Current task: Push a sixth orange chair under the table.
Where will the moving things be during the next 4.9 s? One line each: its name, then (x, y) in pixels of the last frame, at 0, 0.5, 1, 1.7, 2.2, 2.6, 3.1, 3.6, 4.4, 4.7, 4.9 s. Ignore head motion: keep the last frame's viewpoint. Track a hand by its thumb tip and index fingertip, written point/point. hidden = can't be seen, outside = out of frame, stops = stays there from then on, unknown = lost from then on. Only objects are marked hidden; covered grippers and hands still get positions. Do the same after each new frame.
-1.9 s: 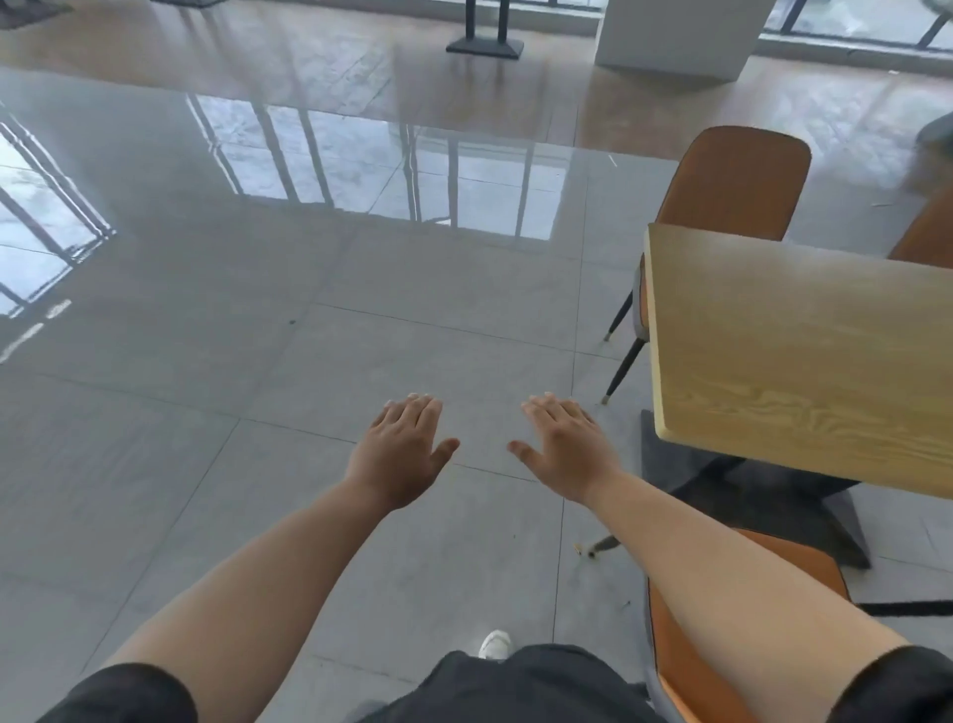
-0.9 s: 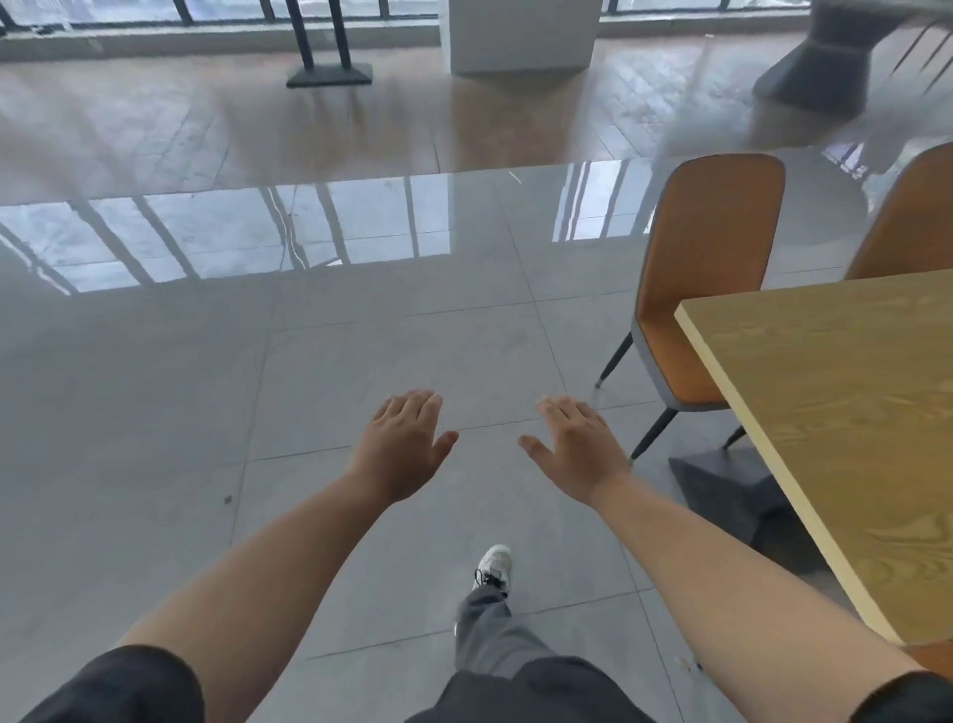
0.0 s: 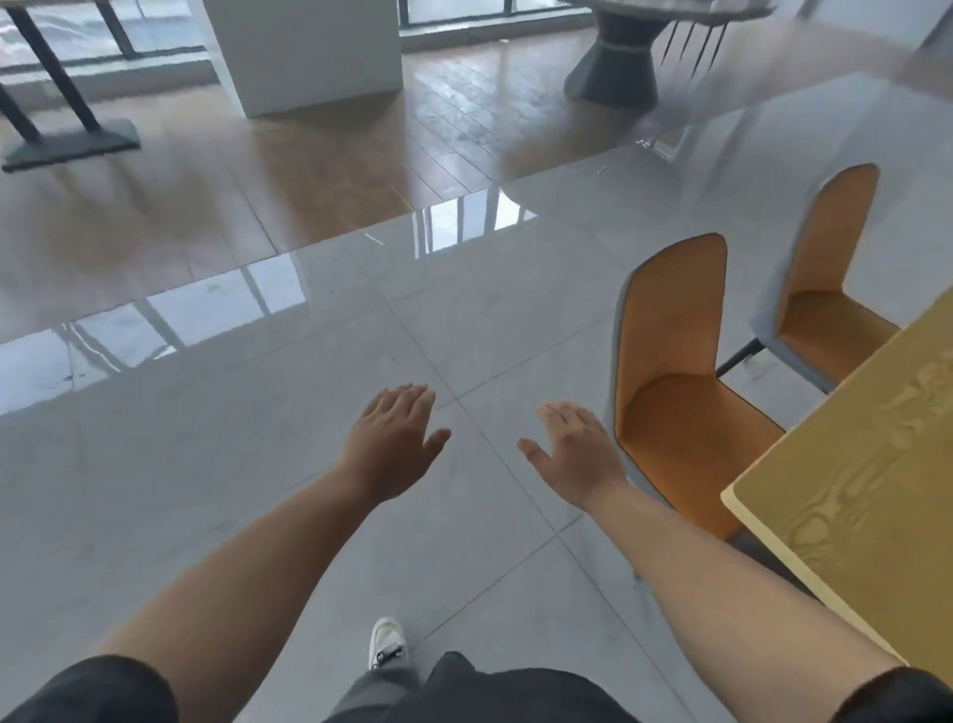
orange chair with grey back: (685, 400) (685, 400) (685, 400) (685, 400) (685, 400) (685, 400) (694, 385) (692, 386) (655, 365) (638, 358) (633, 355)
left hand: (442, 430)/(425, 389) (440, 268)/(438, 244) (507, 177)/(511, 163) (610, 166)/(632, 167) (684, 204)/(709, 214) (706, 231)/(731, 254) (691, 234)/(698, 255) (689, 233)/(692, 247) (646, 215)/(651, 220) (630, 206)/(635, 214) (625, 200)/(630, 209)
right hand: (525, 440)/(543, 414) (501, 286)/(524, 276) (552, 204)/(575, 203) (625, 200)/(651, 212) (658, 224)/(682, 249) (673, 239)/(677, 274) (671, 241)/(666, 279) (667, 240)/(649, 270) (626, 213)/(608, 241) (608, 206)/(591, 231) (604, 198)/(586, 225)

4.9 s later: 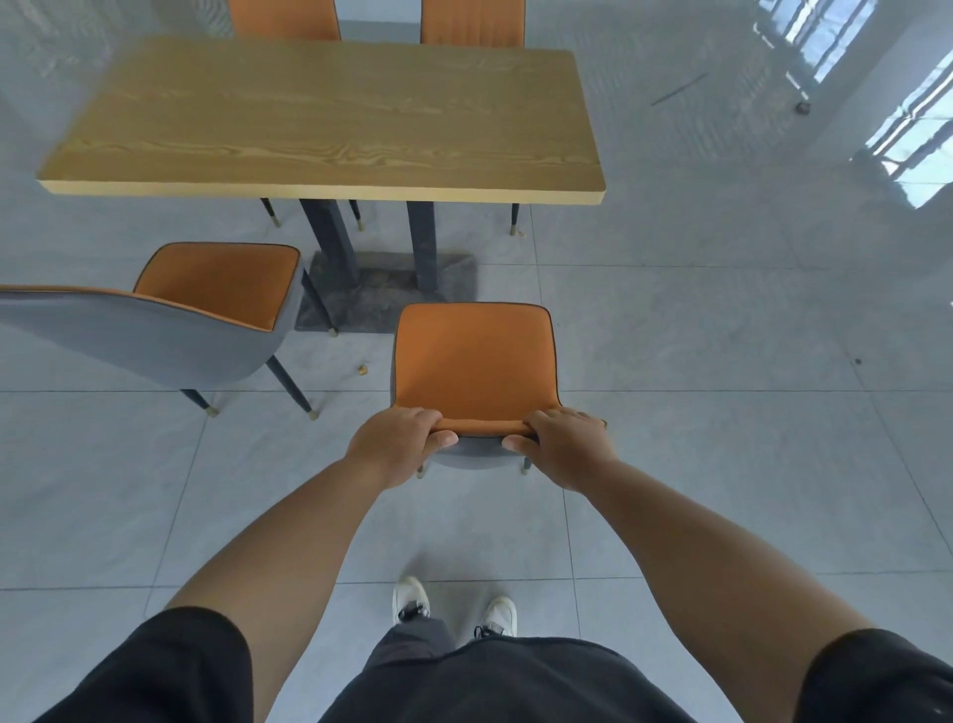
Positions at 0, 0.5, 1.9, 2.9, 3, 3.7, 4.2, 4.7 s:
left hand: (453, 428)/(425, 439) (457, 422)/(430, 427) (244, 421)/(239, 389) outside outside outside outside outside
right hand: (505, 435)/(534, 441) (507, 427)/(533, 435) (306, 419)/(353, 376) (5, 322)/(57, 295) (2, 301)/(48, 275) (9, 274)/(69, 265) outside/(65, 291) outside/(46, 314)

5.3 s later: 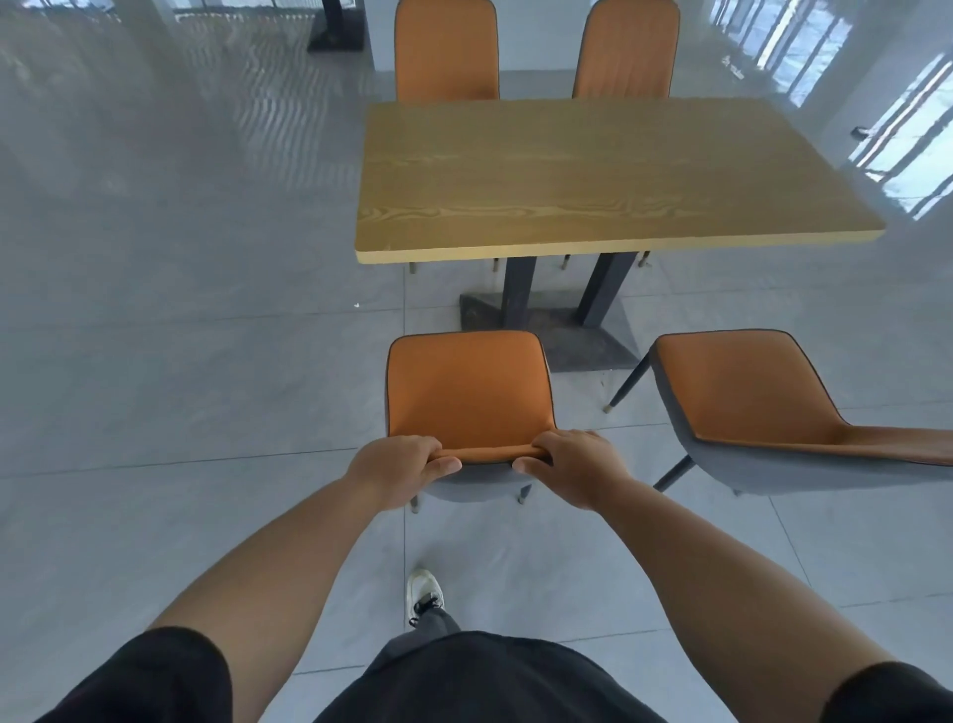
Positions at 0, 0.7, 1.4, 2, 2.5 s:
orange chair with grey back: (469, 408) (479, 437) (478, 408) stops
left hand: (458, 458)/(427, 471) (474, 514)/(445, 527) (472, 454)/(445, 466) (472, 458)/(444, 469) (463, 451)/(439, 470)
right hand: (515, 457)/(540, 462) (538, 521)/(561, 518) (530, 455)/(547, 460) (530, 462)/(550, 463) (532, 470)/(561, 473)

